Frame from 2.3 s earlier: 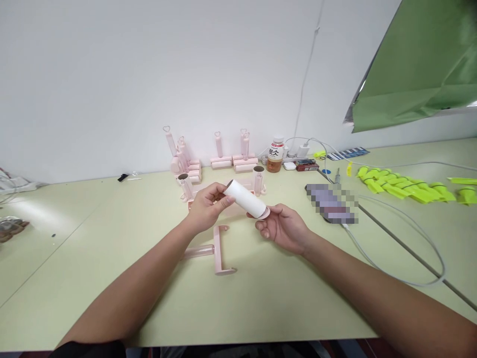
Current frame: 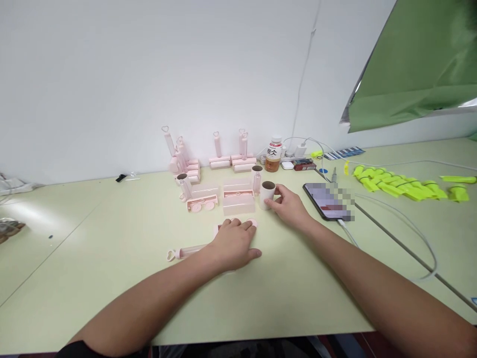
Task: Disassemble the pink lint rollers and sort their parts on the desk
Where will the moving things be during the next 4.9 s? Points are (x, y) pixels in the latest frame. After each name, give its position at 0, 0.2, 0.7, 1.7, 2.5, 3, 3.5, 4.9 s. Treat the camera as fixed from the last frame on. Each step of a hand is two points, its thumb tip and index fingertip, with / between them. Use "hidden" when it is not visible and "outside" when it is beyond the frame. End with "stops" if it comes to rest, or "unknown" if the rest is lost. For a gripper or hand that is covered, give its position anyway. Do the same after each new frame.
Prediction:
pink roller frame: (218, 248) (218, 248) (226, 244) (238, 256) (248, 219) (243, 212) (242, 229) (242, 217)
translucent pink handle tube: (190, 251) (196, 249) (212, 245) hidden (217, 236) (216, 225) (217, 229) (221, 222)
round pink end cap: hidden hidden (236, 222) (236, 222) hidden hidden (230, 235) (233, 223)
left hand: (261, 253)/(258, 232) (248, 238)/(251, 231) (220, 256)/(215, 250) (236, 260)/(237, 262) (229, 241)/(229, 240) (224, 228)/(223, 229) (220, 234)/(222, 235) (228, 226)/(222, 225)
right hand: (266, 200)/(267, 191) (267, 200)/(269, 187) (248, 220)/(252, 226) (237, 256)/(249, 271) (255, 222)/(255, 215) (229, 265)/(229, 229) (232, 310)/(224, 250) (239, 259)/(236, 241)

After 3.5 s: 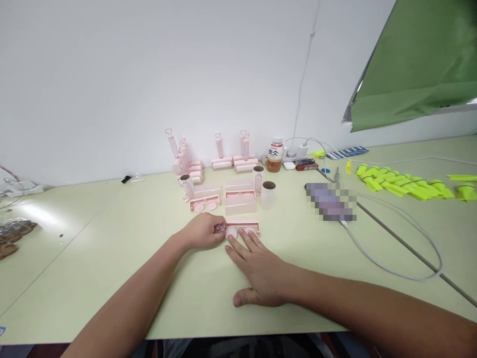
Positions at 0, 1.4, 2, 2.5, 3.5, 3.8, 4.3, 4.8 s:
pink roller frame: (243, 228) (244, 217) stops
translucent pink handle tube: (219, 229) (223, 221) (221, 218) (224, 229) (222, 226) (224, 227) (227, 211) (261, 199)
pink hanging loop plug: hidden hidden hidden (240, 245) (260, 212) (259, 219) (272, 210) (274, 207)
round pink end cap: (232, 234) (234, 222) stops
left hand: (222, 233)/(224, 234) (230, 225)/(225, 225) (229, 220)/(223, 220) (232, 222)/(231, 226) (228, 217)/(227, 231) (231, 220)/(228, 234) (243, 213)/(236, 221) (270, 206)/(259, 200)
right hand: (234, 308)/(226, 249) (241, 258)/(238, 240) (241, 247)/(236, 237) (236, 256)/(242, 255) (259, 214)/(260, 218) (259, 221)/(263, 226) (270, 212)/(276, 216) (271, 210)/(272, 203)

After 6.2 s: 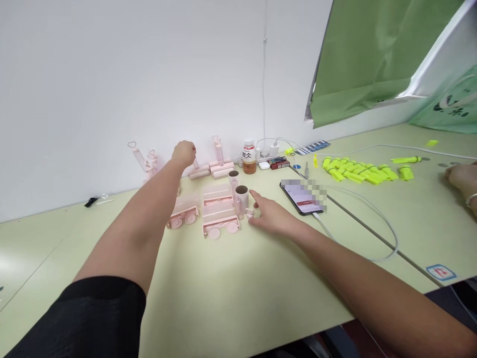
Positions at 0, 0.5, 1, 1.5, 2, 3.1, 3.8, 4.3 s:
pink roller frame: (198, 170) (190, 189) (230, 257) (201, 248) (229, 251) (240, 232) (240, 233) (218, 255)
translucent roller cover: (199, 175) (190, 197) (221, 266) (186, 249) (211, 254) (189, 223) (191, 220) (182, 225)
translucent pink handle tube: (195, 162) (197, 158) (254, 231) (267, 213) (241, 245) (253, 233) (252, 233) (248, 230)
pink hanging loop plug: (193, 133) (197, 123) (282, 212) (287, 194) (262, 241) (284, 226) (281, 226) (270, 211)
white lint roll: hidden hidden hidden (191, 249) (217, 254) (225, 235) (225, 236) (209, 249)
left hand: (193, 151)/(194, 150) (206, 132)/(213, 125) (230, 234)/(215, 204) (200, 239)/(193, 225) (220, 240)/(206, 220) (192, 236)/(195, 216) (197, 221)/(196, 207) (217, 256)/(221, 234)
right hand: (251, 220)/(249, 191) (248, 211)/(247, 186) (231, 244)/(235, 240) (244, 212)/(250, 222) (223, 251)/(223, 243) (233, 233)/(231, 225) (233, 234)/(231, 227) (231, 229)/(232, 230)

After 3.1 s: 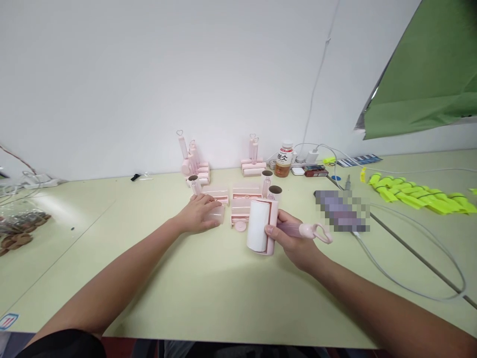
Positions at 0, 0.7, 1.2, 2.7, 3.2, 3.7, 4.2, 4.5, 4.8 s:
pink roller frame: (272, 227) (271, 228) (245, 244) (242, 257) stops
translucent pink handle tube: (290, 229) (288, 229) (282, 226) (243, 239) (235, 243) (182, 206) (189, 205) stops
pink hanging loop plug: (317, 233) (313, 232) (302, 216) (264, 237) (263, 246) (270, 232) (260, 246) (260, 245) (256, 250)
white lint roll: (258, 226) (257, 227) (239, 236) (243, 247) (236, 248) stops
left hand: (218, 223)/(222, 206) (225, 210)/(225, 197) (244, 244)/(249, 226) (244, 247)/(238, 235) (235, 245)/(231, 246) (186, 206)/(182, 205) (194, 202)/(185, 207) (190, 197)/(181, 194) (239, 244)/(237, 237)
right hand: (264, 226)/(261, 220) (263, 227)/(260, 222) (262, 223)/(259, 225) (259, 232)/(251, 236) (259, 250)/(244, 240) (261, 233)/(259, 226) (256, 250)/(247, 244) (256, 250)/(257, 243) (252, 255)/(258, 255)

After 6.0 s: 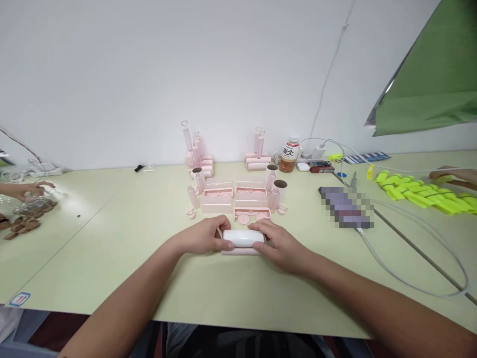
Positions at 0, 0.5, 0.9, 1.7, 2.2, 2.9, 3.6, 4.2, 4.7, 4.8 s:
pink roller frame: (241, 252) (251, 250) (248, 255) (265, 275) (223, 227) (220, 227) (224, 212) (226, 213) (218, 214) (218, 214)
white lint roll: (244, 238) (255, 235) (254, 240) (271, 215) (277, 213) (273, 215) (272, 219) (270, 219) (261, 232) (260, 233)
round pink end cap: hidden hidden hidden (261, 197) (265, 197) (260, 200) (257, 205) (254, 206) (240, 225) (240, 227)
left hand: (233, 247)/(228, 234) (246, 232)/(234, 225) (246, 245)/(229, 231) (255, 269)/(248, 256) (219, 255)/(222, 252) (209, 233)/(207, 233) (214, 213)/(216, 210) (225, 213)/(227, 199) (243, 238)/(241, 222) (243, 239)/(241, 223)
right hand: (255, 244)/(245, 230) (253, 241)/(248, 228) (251, 243)/(245, 240) (278, 214)/(269, 208) (282, 215)/(273, 206) (276, 216)/(268, 209) (274, 219)/(265, 211) (271, 220)/(263, 213) (259, 234)/(251, 227) (258, 236)/(251, 229)

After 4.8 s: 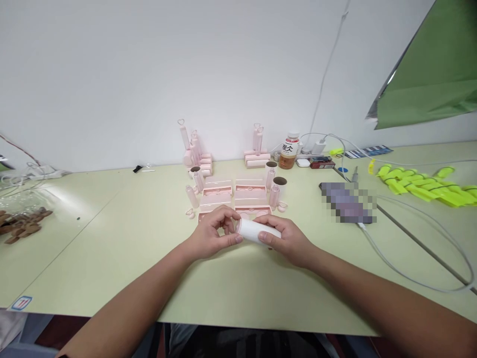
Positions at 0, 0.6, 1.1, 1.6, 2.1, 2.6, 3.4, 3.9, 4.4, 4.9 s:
white lint roll: (259, 232) (257, 232) (264, 211) (263, 216) (269, 211) (268, 212) (267, 213) (244, 241) (166, 199) (181, 202)
round pink end cap: (238, 226) (229, 223) (232, 233) (235, 242) (237, 252) hidden hidden (207, 233) stops
round pink end cap: hidden hidden hidden (250, 238) (243, 235) (190, 226) (223, 233) (226, 230) (228, 226) (228, 226)
left hand: (242, 238)/(240, 222) (240, 230)/(228, 220) (264, 247)/(264, 248) (254, 242)/(251, 237) (247, 242)/(251, 232) (193, 231)/(201, 219) (224, 236)/(224, 238) (245, 247)/(241, 218) (173, 196)/(157, 186) (188, 201)/(177, 191)
right hand: (258, 234)/(251, 228) (257, 228)/(250, 226) (263, 223)/(259, 206) (258, 229)/(254, 215) (260, 224)/(261, 210) (261, 224)/(261, 208) (260, 226)/(260, 209) (250, 259)/(241, 241) (250, 256)/(240, 239) (250, 255)/(241, 244)

